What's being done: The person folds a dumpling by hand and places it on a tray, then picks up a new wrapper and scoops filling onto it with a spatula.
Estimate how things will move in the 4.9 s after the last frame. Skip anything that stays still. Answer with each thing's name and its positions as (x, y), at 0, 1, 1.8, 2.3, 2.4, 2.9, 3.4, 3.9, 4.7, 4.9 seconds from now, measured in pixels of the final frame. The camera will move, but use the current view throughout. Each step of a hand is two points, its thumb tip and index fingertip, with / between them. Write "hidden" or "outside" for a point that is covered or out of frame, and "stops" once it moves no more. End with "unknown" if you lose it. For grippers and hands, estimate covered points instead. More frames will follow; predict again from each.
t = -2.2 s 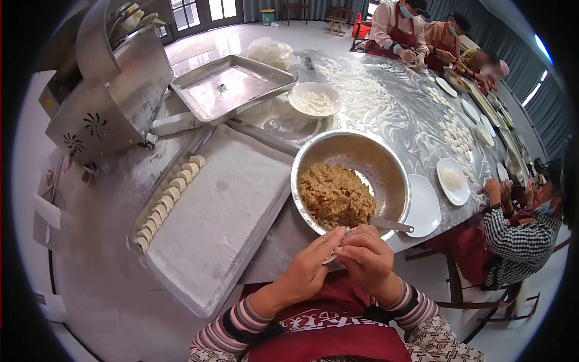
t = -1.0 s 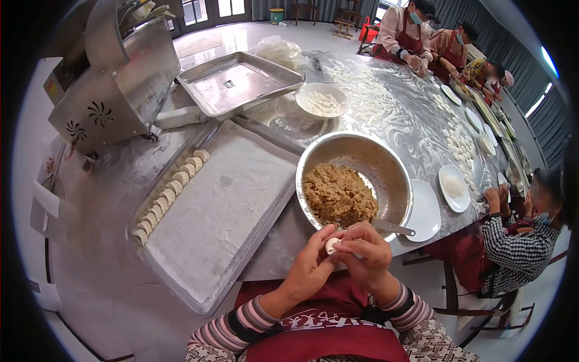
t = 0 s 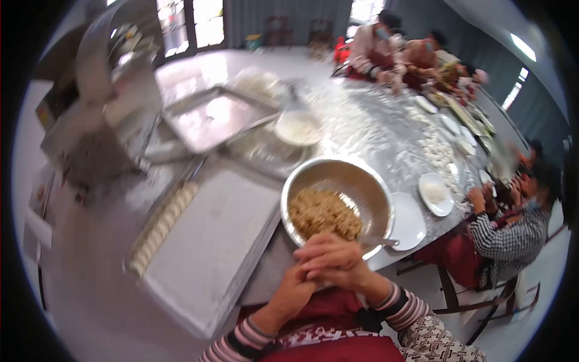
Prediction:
pleated dumpling: hidden hidden (313, 274) (314, 269) (316, 269) (317, 263) (320, 267) (325, 273) (317, 277) (316, 283)
left hand: (322, 275)/(329, 262) (327, 280)/(325, 258) (329, 277)/(327, 260) (329, 268)/(325, 254) (328, 267)/(323, 253) (326, 268)/(320, 249) (328, 275)/(325, 251) (317, 264)/(333, 261) (311, 253)/(336, 277) (313, 248)/(338, 267)
right hand: (311, 275)/(307, 267) (314, 279)/(309, 271) (319, 272)/(317, 265) (327, 265)/(326, 256) (329, 265)/(329, 256) (329, 263)/(330, 253) (328, 269)/(328, 258) (328, 277)/(326, 261) (324, 290)/(317, 281) (323, 288)/(317, 280)

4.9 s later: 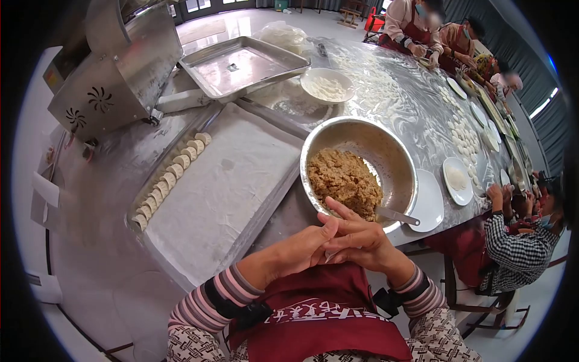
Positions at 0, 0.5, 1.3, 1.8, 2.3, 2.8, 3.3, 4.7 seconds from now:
pleated dumpling: (328, 253) (329, 251) (330, 246) (319, 243) (322, 238) stops
left hand: (332, 213)/(355, 239) (329, 211)/(355, 236) (311, 207)/(348, 223) (311, 212)/(348, 228) (305, 219)/(339, 224) (302, 221)/(333, 218) (304, 224)/(334, 216) (288, 214)/(332, 216)
right hand: (335, 260)/(330, 251) (331, 260)/(328, 254) (326, 257)/(321, 245) (323, 258)/(317, 248) (323, 250)/(320, 240) (325, 247)/(321, 238) (326, 248)/(324, 232) (325, 237)/(319, 232)

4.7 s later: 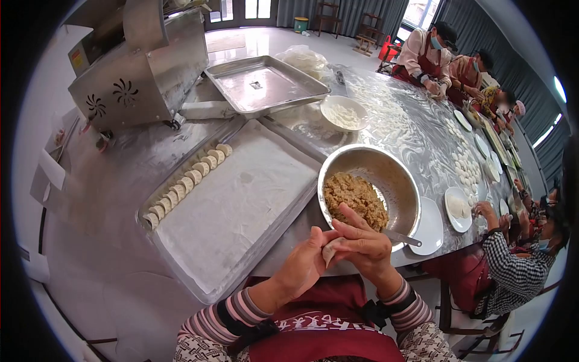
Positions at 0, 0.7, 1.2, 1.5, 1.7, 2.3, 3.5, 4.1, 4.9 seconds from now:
pleated dumpling: (332, 251) (297, 260) (236, 219) (240, 148) (239, 140) (227, 140) (237, 143) stops
round dumpling wrapper: hidden hidden hidden hidden hidden hidden hidden (466, 209) (473, 198)
left hand: (311, 225)/(347, 232) (280, 225)/(320, 233) (208, 200)/(247, 209) (125, 209)/(127, 202) (125, 223)/(122, 218) (134, 220)/(129, 214) (129, 224)/(131, 222) (354, 283)/(364, 278) (423, 249)/(422, 237)
right hand: (340, 250)/(337, 243) (305, 263)/(300, 258) (246, 222)/(233, 208) (240, 154)/(241, 149) (240, 142)/(240, 142) (231, 138)/(234, 137) (479, 219)/(480, 214) (459, 230)/(455, 231) (464, 232)/(462, 234)

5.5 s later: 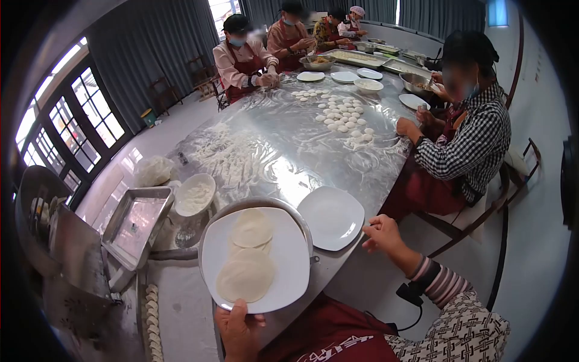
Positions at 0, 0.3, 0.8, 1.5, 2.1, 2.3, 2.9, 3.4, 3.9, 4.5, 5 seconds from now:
white plate with stack of wrappers: (255, 260) (303, 277) (366, 271) (356, 238) (336, 222) (326, 208) (318, 206) stops
white squarish plate: (330, 218) (325, 211) (358, 168) (356, 156) stops
round dumpling wrapper: (252, 228) (307, 246) (376, 247) (358, 219) (337, 204) (328, 192) (322, 190) (321, 178) (232, 295) (214, 320) (210, 325)
flat metal spatula: (299, 264) (299, 264) (299, 264) (299, 264) (299, 264) (299, 264) (299, 264) (299, 264) (299, 264) (298, 264) (284, 271)
left hand: (243, 300)/(244, 289) (276, 313)/(285, 309) (345, 295)/(350, 299) (346, 262)/(351, 263) (329, 252)/(329, 250) (338, 266)/(336, 258) (270, 345)/(274, 326) (236, 327)/(242, 310) (223, 291)/(236, 280) (219, 316)/(215, 310) (213, 322)/(212, 315)
right hand: (361, 226)/(361, 229) (353, 218)/(353, 222) (380, 174)/(379, 175) (388, 208)/(384, 221) (362, 226)/(365, 230) (353, 211)/(356, 215) (324, 181)/(327, 180) (323, 166)/(324, 165) (246, 309)/(235, 301) (312, 243)/(315, 238) (295, 267)/(295, 261)

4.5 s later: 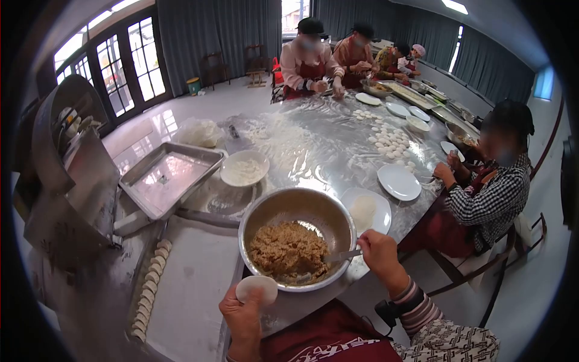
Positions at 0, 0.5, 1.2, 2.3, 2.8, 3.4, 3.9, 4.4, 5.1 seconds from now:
round dumpling wrapper: (257, 291) (253, 295) (254, 299) (277, 274) (278, 270) (269, 277) (285, 284) (286, 286) (278, 284)
flat metal spatula: (343, 256) (333, 258) (324, 265) (296, 267) (292, 280) (303, 243) (305, 259) (304, 268) (304, 263)
left hand: (259, 288)/(255, 281) (250, 293)/(249, 286) (255, 296)/(252, 289) (247, 266)/(271, 254) (249, 264)/(273, 252) (238, 272)/(263, 260) (253, 271)/(287, 265) (253, 272)/(293, 268) (249, 276)/(281, 266)
right hand: (360, 240)/(363, 237) (344, 257)/(345, 252) (339, 264)/(337, 262) (326, 271)/(324, 265) (316, 301)/(312, 296) (316, 223)/(317, 226) (326, 233)/(324, 237) (321, 241)/(320, 245) (325, 240)/(321, 242)

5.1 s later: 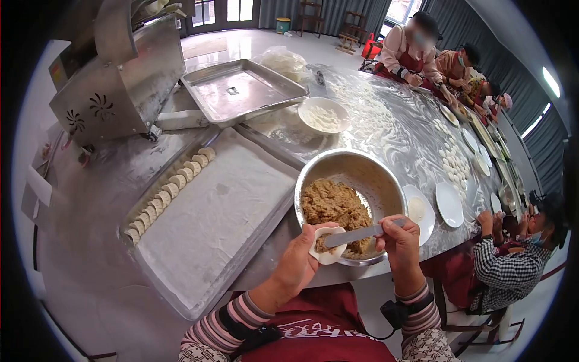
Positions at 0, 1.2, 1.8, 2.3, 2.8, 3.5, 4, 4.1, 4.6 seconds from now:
round dumpling wrapper: (327, 244) (321, 233) (332, 243) (332, 244) (342, 258) (331, 261) stops
flat metal spatula: (359, 233) (335, 253) (367, 239) (373, 227) (383, 227) stops
left hand: (304, 222)/(337, 226) (295, 218)/(322, 214) (304, 218)/(339, 224) (304, 220)/(338, 226) (332, 248)/(348, 242) (340, 268)/(340, 244) (338, 264)/(338, 246) stops
right hand: (389, 221)/(384, 221) (344, 287)/(346, 281) (401, 230)/(396, 229) (385, 225)/(389, 220) (344, 268)/(347, 261) (339, 265)/(344, 251) (343, 261)/(348, 254) stops

